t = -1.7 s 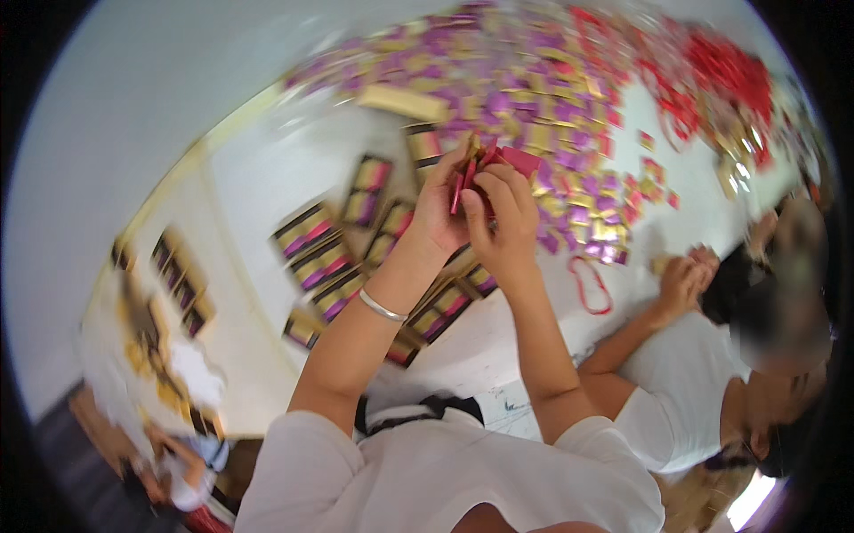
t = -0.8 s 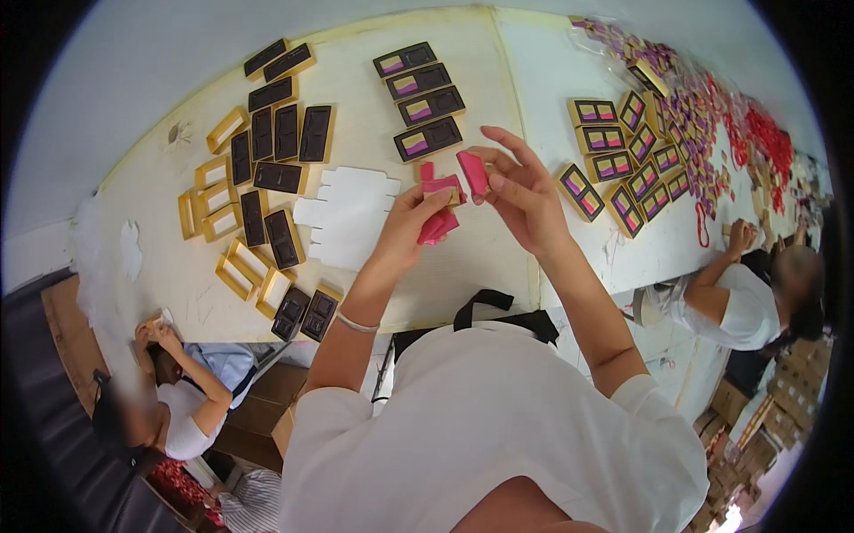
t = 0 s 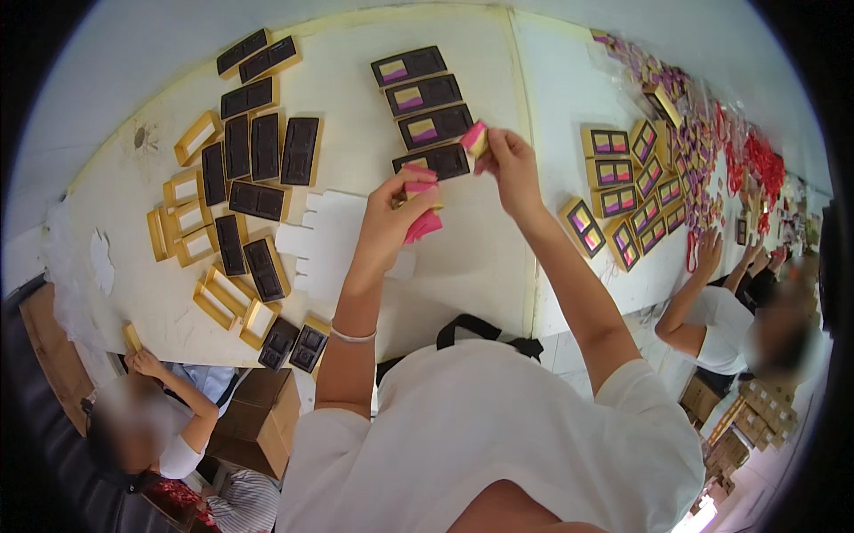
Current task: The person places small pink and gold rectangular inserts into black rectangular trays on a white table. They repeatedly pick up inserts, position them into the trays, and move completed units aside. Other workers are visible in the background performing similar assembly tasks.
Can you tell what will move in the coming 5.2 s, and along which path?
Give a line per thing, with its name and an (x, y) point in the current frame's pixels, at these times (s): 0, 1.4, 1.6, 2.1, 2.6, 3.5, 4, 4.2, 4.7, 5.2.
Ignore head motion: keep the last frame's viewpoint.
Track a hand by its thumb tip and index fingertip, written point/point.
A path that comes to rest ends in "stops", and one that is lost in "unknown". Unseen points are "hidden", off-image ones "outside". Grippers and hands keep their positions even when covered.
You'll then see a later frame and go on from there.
bunch of pink and gold inserts: (422, 205) (346, 210) (357, 212) (391, 203) (409, 187) (415, 198) (395, 190) (388, 181) (417, 214) (412, 219)
pink and gold insert: (475, 137) (426, 58) stops
pink and gold insert: hidden (407, 207) (409, 205) (435, 158) (431, 134) (437, 86) stops
pink and gold insert: hidden hidden hidden hidden hidden (422, 152) (459, 118) (459, 120) (455, 123) (467, 123)
left hand: (433, 190)/(433, 182) (338, 184)/(349, 177) (347, 186)/(358, 179) (387, 177)/(397, 175) (402, 150)/(423, 165) (417, 178)/(431, 169) (388, 165)/(385, 148) (386, 159)/(379, 143) (419, 191)/(409, 158) (440, 187)/(430, 150)
right hand: (491, 126)/(475, 133) (416, 217)/(415, 201) (414, 225)/(412, 208) (454, 149)/(439, 160) (450, 144)/(435, 131) (438, 151)/(425, 141) (460, 119)/(470, 112) (449, 122)/(469, 117) (458, 132)/(453, 113) (469, 119)/(464, 112)

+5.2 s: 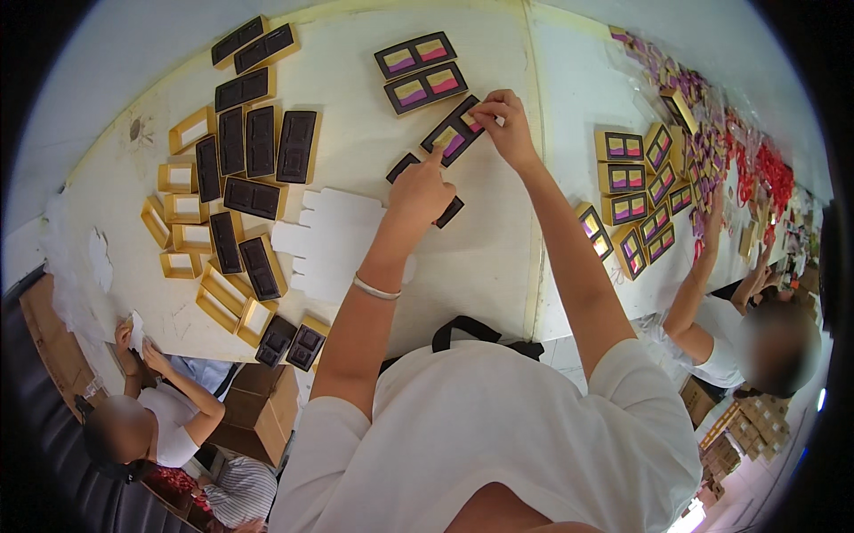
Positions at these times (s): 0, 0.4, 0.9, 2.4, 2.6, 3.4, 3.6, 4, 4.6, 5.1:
bunch of pink and gold inserts: (413, 221) (409, 224) (405, 228) (450, 262) (436, 255) (430, 242) (408, 295) (375, 328) hidden hidden
pink and gold insert: (431, 49) (431, 49) (431, 49) (431, 49) (431, 49) (431, 49) (431, 49) (438, 48) (583, 70) (583, 70)
pink and gold insert: (442, 81) (442, 81) (442, 81) (442, 81) (442, 81) (442, 81) (442, 81) (452, 79) (578, 103) (578, 103)
pink and gold insert: hidden hidden hidden (477, 194) (480, 199) (497, 186) hidden hidden hidden hidden
black tray with purple insert: (415, 55) (415, 55) (415, 55) (415, 55) (415, 55) (415, 55) (415, 55) (424, 51) (572, 71) (572, 71)
black tray with purple insert: (426, 88) (426, 88) (426, 88) (426, 88) (426, 88) (426, 88) (426, 88) (439, 83) (566, 107) (566, 107)
black tray with purple insert: (456, 131) (456, 133) (455, 132) (455, 132) (455, 132) (464, 126) (561, 125) (596, 138) stops
black tray with purple insert: (426, 191) (426, 191) (437, 197) (467, 203) (465, 201) (477, 196) (558, 189) (589, 190) stops
empty black tray: (237, 40) (237, 40) (237, 40) (237, 40) (237, 40) (237, 40) (237, 40) (237, 40) (237, 40) (339, 17)
empty black tray: (264, 48) (264, 48) (264, 48) (264, 48) (264, 48) (264, 48) (264, 48) (264, 48) (264, 48) (384, 39)
empty black tray: (242, 89) (242, 89) (242, 89) (242, 89) (242, 89) (242, 89) (242, 89) (242, 89) (242, 89) (326, 78)
empty black tray: (232, 141) (232, 141) (232, 141) (232, 141) (232, 141) (232, 141) (232, 141) (232, 141) (232, 141) (294, 126)
empty black tray: (260, 141) (260, 141) (260, 141) (260, 141) (260, 141) (260, 141) (260, 141) (260, 141) (260, 141) (327, 136)
empty black tray: (296, 147) (296, 147) (296, 147) (296, 147) (296, 147) (296, 147) (296, 147) (296, 147) (296, 147) (344, 146)
left hand: (444, 188)/(434, 148) (444, 186)/(432, 149) (415, 210)/(412, 199) (458, 232)/(465, 243) (447, 226)/(444, 234) (432, 225)/(427, 218) (415, 276)/(411, 266) (374, 308)/(368, 291) (258, 175)/(243, 156) (323, 154)/(316, 115)
right hand: (476, 116)/(472, 108) (465, 115)/(471, 101) (452, 209)/(461, 172) (490, 206)/(478, 197) (489, 211)/(479, 202) (418, 160)/(418, 123) (509, 136)/(513, 107) (382, 81)/(384, 48) (311, 62)/(296, 32) (321, 63)/(324, 30)

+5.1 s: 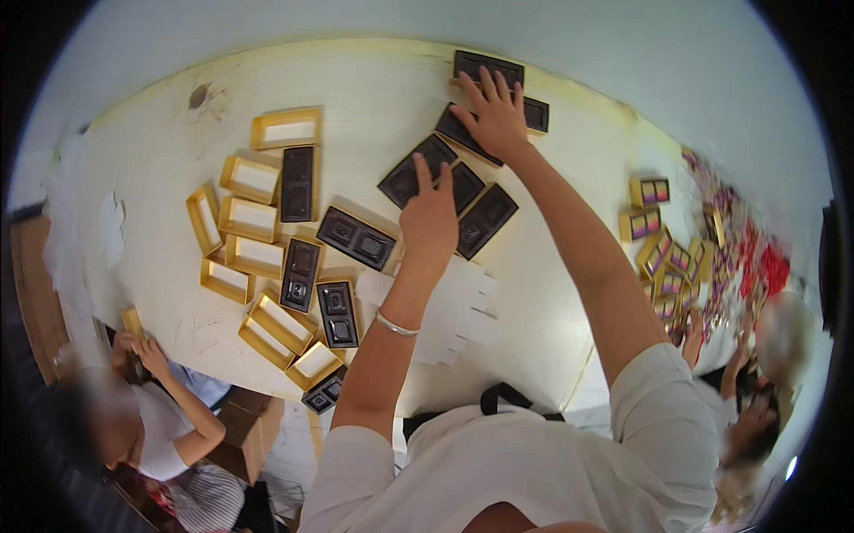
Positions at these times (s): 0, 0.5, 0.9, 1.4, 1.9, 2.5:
empty black tray: (488, 71) (566, 159) (569, 167) stops
empty black tray: (520, 112) (598, 186) (598, 191) (601, 189) (572, 190) (576, 191)
empty black tray: (468, 135) (598, 291) (597, 289) (582, 320) stops
empty black tray: (416, 171) (544, 260) (549, 276) (538, 244) (537, 249) (570, 255)
empty black tray: (451, 195) (545, 296) (545, 313) (547, 335) stops
empty black tray: (486, 220) (585, 353) (585, 353) (585, 353) (581, 357) (577, 362)
left hand: (438, 210)/(440, 166) (528, 292)/(554, 273) (510, 302)/(530, 280) (513, 319)/(533, 291) (501, 271)/(527, 245) (529, 256)/(559, 249)
right hand: (454, 111)/(464, 75) (539, 194)/(547, 161) (577, 285)/(593, 265) (572, 211)/(586, 184) (554, 195)/(581, 181) (565, 374)/(582, 354)

